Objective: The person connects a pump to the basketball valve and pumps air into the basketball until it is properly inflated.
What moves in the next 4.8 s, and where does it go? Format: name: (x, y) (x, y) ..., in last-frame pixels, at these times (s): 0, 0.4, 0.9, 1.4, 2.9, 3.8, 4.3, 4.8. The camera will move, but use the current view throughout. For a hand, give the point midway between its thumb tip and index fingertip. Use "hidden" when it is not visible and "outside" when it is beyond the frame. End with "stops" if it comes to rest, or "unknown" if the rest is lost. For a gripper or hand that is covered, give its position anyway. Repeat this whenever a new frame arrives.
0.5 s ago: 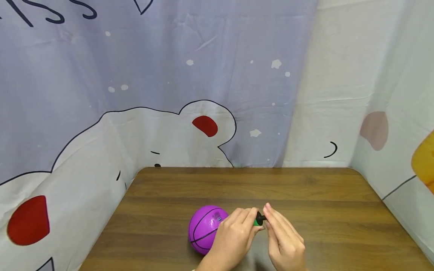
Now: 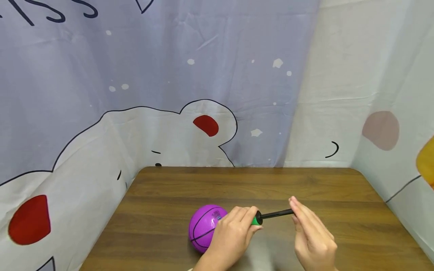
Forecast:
right hand: (289, 207) (294, 207) (268, 218) (272, 219) (283, 212) (267, 217) (269, 221) (295, 205)

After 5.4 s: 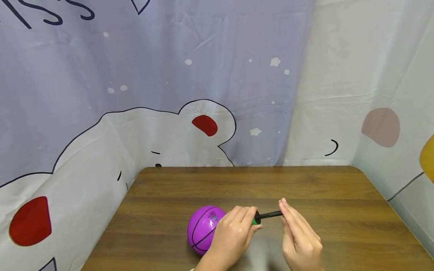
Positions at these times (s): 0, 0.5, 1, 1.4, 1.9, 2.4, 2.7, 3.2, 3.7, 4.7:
right hand: (279, 210) (266, 216) (296, 203) (280, 210) (268, 216) (294, 205) (283, 210) (268, 216) (298, 202) (274, 212)

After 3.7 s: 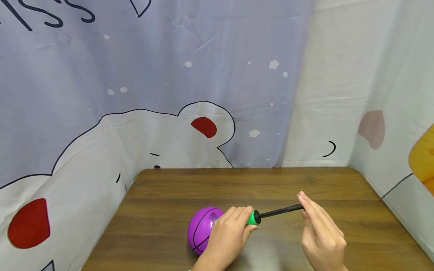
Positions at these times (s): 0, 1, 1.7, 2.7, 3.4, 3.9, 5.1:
right hand: (297, 202) (274, 212) (278, 211) (294, 203) (266, 216) (292, 206) (279, 209)

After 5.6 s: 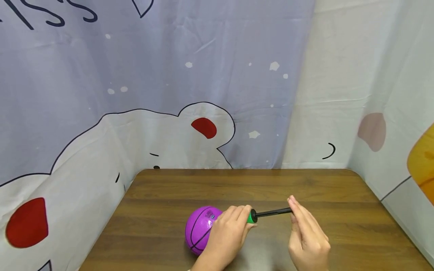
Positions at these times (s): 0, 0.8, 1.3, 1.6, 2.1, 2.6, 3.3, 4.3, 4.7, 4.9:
left hand: (252, 214) (252, 215) (250, 213) (254, 216) (252, 216) (249, 214) (257, 219) (257, 218) (258, 219) (254, 218)
right hand: (287, 206) (272, 210) (286, 204) (269, 212) (272, 210) (285, 207) (270, 215) (266, 217) (274, 217) (289, 210)

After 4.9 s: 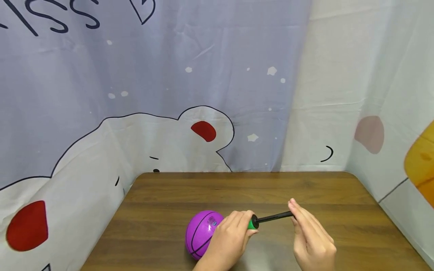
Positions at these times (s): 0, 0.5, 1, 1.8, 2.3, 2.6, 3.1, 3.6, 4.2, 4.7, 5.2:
right hand: (288, 209) (281, 211) (263, 219) (285, 206) (263, 219) (268, 218) (290, 207) (265, 216) (289, 206) (284, 210) (262, 219)

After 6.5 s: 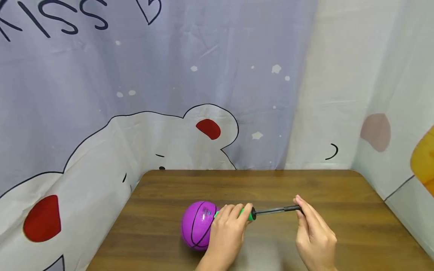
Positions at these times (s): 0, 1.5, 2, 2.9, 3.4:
purple basketball: (201, 225) (207, 225) (210, 225) (214, 223) (216, 222)
green and black hand pump: (250, 214) (254, 212) (254, 214) (259, 213) (261, 213)
left hand: (248, 212) (252, 208) (256, 210) (263, 208) (266, 210)
right hand: (293, 202) (294, 200) (272, 208) (276, 206) (278, 207)

